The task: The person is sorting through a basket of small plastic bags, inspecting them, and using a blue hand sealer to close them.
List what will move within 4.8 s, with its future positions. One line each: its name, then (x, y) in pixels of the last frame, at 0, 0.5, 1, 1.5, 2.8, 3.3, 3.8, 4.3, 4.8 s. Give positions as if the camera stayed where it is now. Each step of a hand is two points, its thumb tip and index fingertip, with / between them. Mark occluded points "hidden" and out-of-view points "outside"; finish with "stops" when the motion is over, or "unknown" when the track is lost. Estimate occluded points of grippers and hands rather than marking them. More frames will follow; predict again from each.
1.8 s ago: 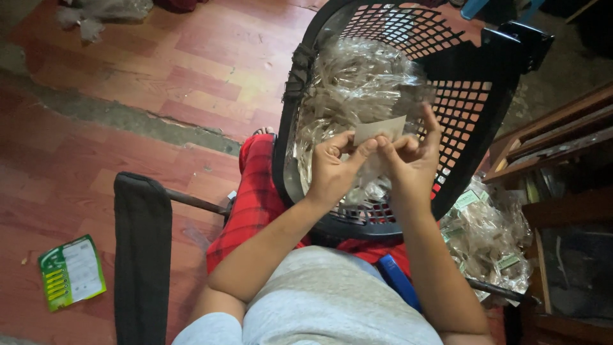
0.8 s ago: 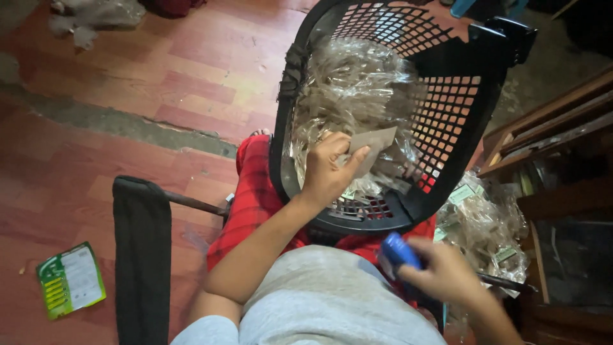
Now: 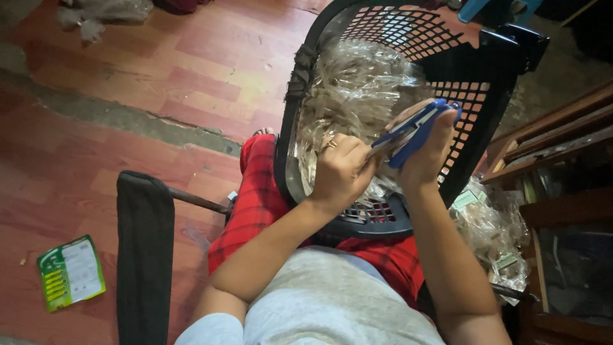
blue stapler: (417, 131) (412, 129) (415, 236) (405, 282) stops
paper header card with clear plastic bags: (375, 155) (381, 156) (377, 149) (372, 227) stops
bunch of narrow clear plastic bags: hidden hidden hidden hidden (380, 123) (367, 118) (374, 128) (349, 132) (355, 130)
left hand: (376, 153)/(369, 157) (381, 160)/(371, 161) (370, 140)/(359, 152) (361, 232)/(365, 226) (392, 133)/(389, 130) (369, 141)/(380, 164) (375, 143)/(386, 172) (353, 125)/(361, 118) (378, 136)/(376, 136)
right hand: (458, 114)/(404, 121) (454, 108)/(412, 129) (417, 230)/(412, 241) (406, 272)/(401, 246) (403, 106)/(404, 102) (369, 117)/(375, 107) (395, 119)/(393, 121) (389, 125)/(441, 79) (373, 128)/(424, 81)

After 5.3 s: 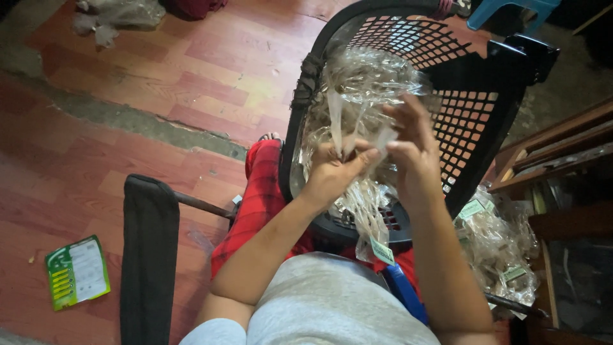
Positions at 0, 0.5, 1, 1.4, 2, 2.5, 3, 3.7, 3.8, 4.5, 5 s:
bunch of narrow clear plastic bags: (360, 139) (376, 151) (359, 143) (358, 144) (360, 150) (363, 139) (368, 143) (329, 131) (332, 130) (335, 134) (376, 138)
left hand: (384, 151)/(380, 149) (356, 145)/(354, 141) (363, 136)/(365, 139) (363, 139)/(366, 145) (375, 155)/(368, 155) (370, 138)/(366, 136) (367, 142)/(369, 145) (329, 126)/(330, 127) (334, 126)/(334, 128) (337, 133)/(339, 124) (375, 156)/(380, 153)
right hand: (385, 140)/(405, 93) (485, 124)/(481, 127) (363, 132)/(369, 124) (370, 127)/(372, 130) (369, 133)/(374, 125) (359, 137)/(381, 105) (372, 126)/(373, 132) (365, 123)/(377, 108) (366, 119)/(370, 114) (379, 97)/(384, 90) (382, 117)/(384, 116)

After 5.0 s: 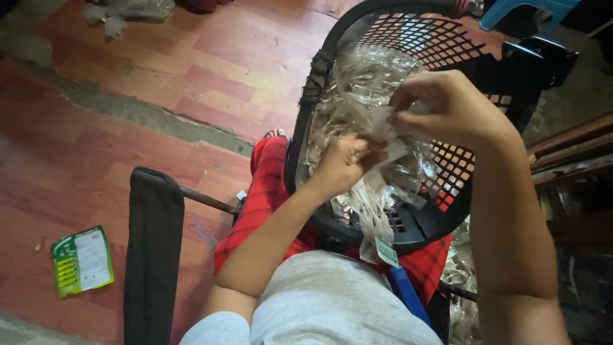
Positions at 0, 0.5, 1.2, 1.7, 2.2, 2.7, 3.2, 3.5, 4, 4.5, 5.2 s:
blue stapler: (408, 294) (408, 294) (408, 294) (408, 294) (408, 294) (408, 294) (408, 294) (408, 294) (412, 290) (477, 178) (452, 149)
paper header card with clear plastic bags: (378, 237) (378, 237) (378, 237) (378, 237) (396, 222) (394, 150) (392, 148) (397, 159) (389, 161) (399, 172) (396, 166)
bunch of narrow clear plastic bags: (385, 139) (385, 141) (373, 141) (401, 156) (521, 191) (393, 179) (387, 180) (381, 181) (372, 186) (379, 197) hidden
left hand: (384, 157)/(388, 154) (372, 147)/(378, 146) (373, 135)/(377, 139) (374, 178)/(375, 162) (388, 214)/(394, 213) (380, 143)/(381, 137) (384, 146)/(383, 140) (392, 154)/(387, 151) (384, 157)/(369, 166) (394, 169)/(390, 171) (390, 166)/(387, 167)
right hand: (392, 118)/(394, 117) (399, 102)/(396, 107) (373, 124)/(375, 125) (441, 126)/(436, 129) (590, 152)/(586, 142) (403, 146)/(422, 123) (387, 145)/(433, 110) (384, 158)/(391, 151) (392, 277)/(416, 249) (463, 183)/(459, 171) (471, 136)/(444, 133)

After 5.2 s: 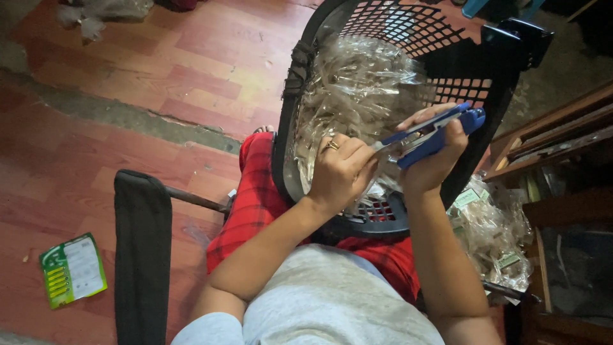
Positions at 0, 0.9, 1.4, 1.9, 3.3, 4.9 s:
blue stapler: (433, 135) (427, 144) (429, 128) (424, 134) (409, 285) (409, 285)
paper header card with clear plastic bags: (381, 156) (383, 160) (388, 159) (385, 159) (373, 170) (383, 169)
black phone: (518, 42) (518, 42) (518, 42) (518, 42) (518, 42) (534, 8)
left hand: (376, 156)/(373, 158) (382, 157)/(377, 163) (392, 163)/(386, 163) (386, 162)/(383, 163) (369, 153)/(361, 165) (372, 146)/(372, 154)
right hand: (453, 122)/(427, 121) (472, 140)/(412, 132) (482, 109)/(421, 128) (481, 114)/(416, 127) (482, 100)/(513, 78) (511, 17)/(544, 1)

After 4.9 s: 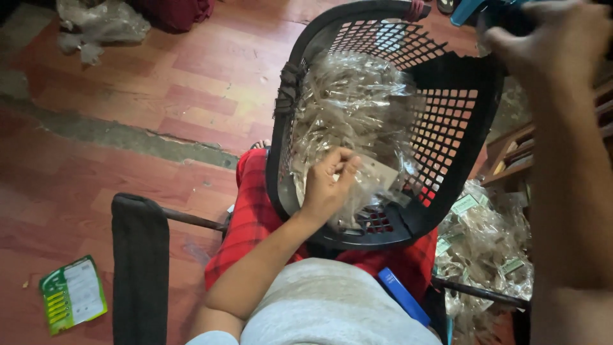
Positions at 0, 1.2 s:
black phone: (508, 21) (505, 57)
left hand: (358, 160)/(360, 167) (356, 201)/(356, 196)

